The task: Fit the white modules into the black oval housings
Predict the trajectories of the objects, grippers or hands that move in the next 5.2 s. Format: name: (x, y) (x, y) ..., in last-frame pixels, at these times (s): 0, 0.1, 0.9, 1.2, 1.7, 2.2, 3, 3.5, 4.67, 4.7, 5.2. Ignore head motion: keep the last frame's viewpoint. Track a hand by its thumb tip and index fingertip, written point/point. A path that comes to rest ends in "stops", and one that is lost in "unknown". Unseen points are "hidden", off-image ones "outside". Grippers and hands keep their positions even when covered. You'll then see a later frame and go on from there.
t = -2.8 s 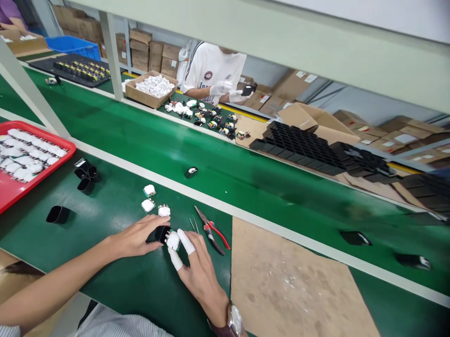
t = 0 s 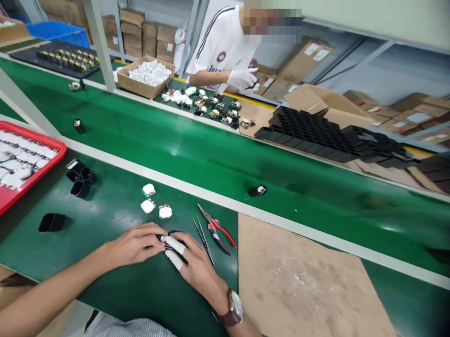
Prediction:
black oval housing: (162, 241) (166, 240) (161, 159) (232, 204) stops
black oval housing: (51, 223) (51, 223) (51, 223) (51, 223) (106, 243) (159, 233) (157, 241) (156, 242) (155, 244) (155, 244) (151, 247)
white module: (165, 213) (165, 213) (165, 213) (165, 213) (173, 231) (175, 236) (179, 245) (167, 245) (167, 242) (167, 241) (162, 240)
left hand: (161, 247)/(162, 249) (160, 234)/(158, 234) (155, 152)/(150, 151) (77, 197)/(73, 178) (110, 246)/(122, 224) (161, 244)/(166, 214) (161, 245)/(167, 233) (157, 244)/(166, 217) (158, 245)/(167, 218) (158, 245)/(167, 219) (159, 249)/(169, 221)
right hand: (172, 252)/(168, 232) (177, 252)/(180, 228) (185, 264)/(175, 253) (174, 234)/(170, 218) (183, 239)/(170, 228) (184, 248)/(178, 230) (188, 252)/(184, 241) (175, 256)/(168, 246) (172, 252)/(165, 241) (172, 252)/(165, 242) (165, 256)/(163, 249)

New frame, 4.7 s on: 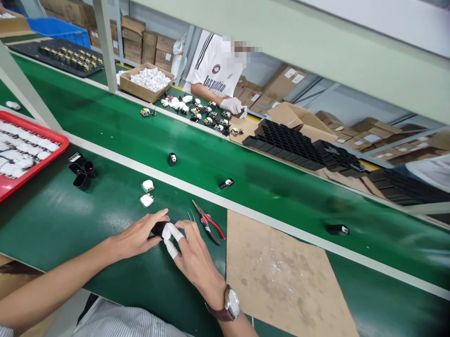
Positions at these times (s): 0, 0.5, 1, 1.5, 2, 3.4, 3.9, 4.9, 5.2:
black oval housing: (159, 228) (156, 230) (164, 223) (178, 220) (186, 216) (197, 166) stops
black oval housing: hidden hidden hidden hidden (98, 169) hidden (147, 213) (154, 226) (154, 227)
white module: (146, 199) (146, 199) (146, 199) (146, 199) (146, 199) (146, 199) (157, 241) (166, 230) (165, 230)
left hand: (157, 235)/(167, 210) (158, 238)/(169, 213) (158, 235)/(164, 237) (161, 236)/(169, 236) (156, 206)/(152, 210) unknown
right hand: (172, 239)/(166, 229) (164, 243)/(163, 237) (168, 241)/(164, 226) (173, 242)/(169, 226) (178, 246)/(176, 228) (169, 227)/(161, 220) (154, 258)/(154, 241) (172, 240)/(167, 229) (170, 238)/(164, 229)

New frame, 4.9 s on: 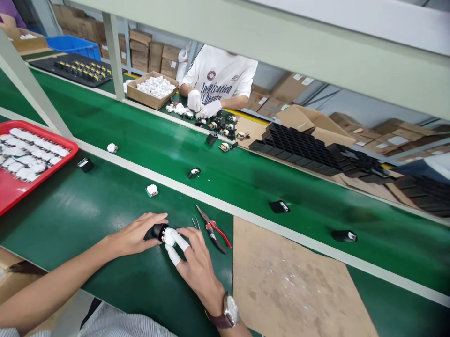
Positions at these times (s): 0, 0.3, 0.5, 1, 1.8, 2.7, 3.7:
black oval housing: (157, 231) (157, 232) (157, 233) (157, 236) (161, 234) (141, 145) (150, 155)
white module: (152, 190) (152, 190) (152, 190) (152, 190) (152, 190) (152, 190) (155, 219)
left hand: (159, 240)/(169, 214) (158, 239)/(169, 216) (158, 240)/(169, 216) (160, 244)/(170, 218) (161, 243)/(164, 246) (147, 147)/(141, 150) outside
right hand: (175, 247)/(170, 235) (173, 244)/(167, 235) (173, 244)/(167, 237) (170, 250)/(169, 233) (170, 245)/(163, 231) (176, 253)/(171, 242) (155, 222)/(148, 216)

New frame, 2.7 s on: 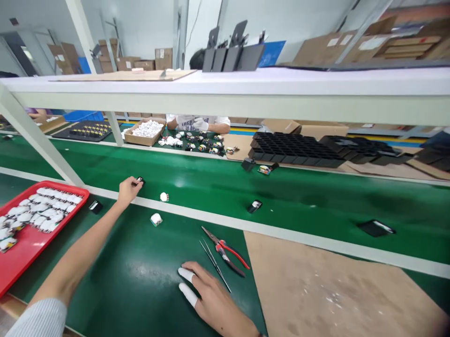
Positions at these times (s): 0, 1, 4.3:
black oval housing: (140, 182) (150, 189) (150, 189)
white module: (155, 219) (163, 251) (184, 236)
handful of white modules: hidden outside (148, 247)
left hand: (146, 182)/(142, 186) (16, 248)/outside (158, 235)/(161, 228)
right hand: (187, 284)/(179, 272) (164, 254)/(156, 248) (185, 248)/(181, 233)

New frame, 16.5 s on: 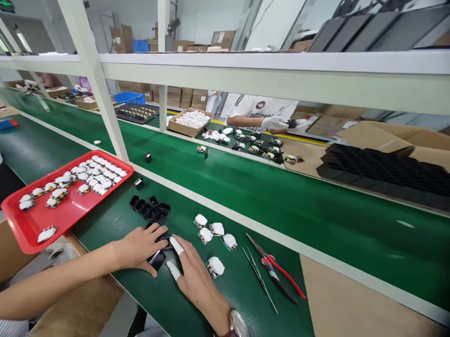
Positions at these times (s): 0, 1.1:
handful of black oval housings: (157, 255) (153, 240)
left hand: (155, 277)/(167, 247) (142, 262)/(139, 225)
right hand: (174, 258)/(170, 237) (163, 259)/(159, 257)

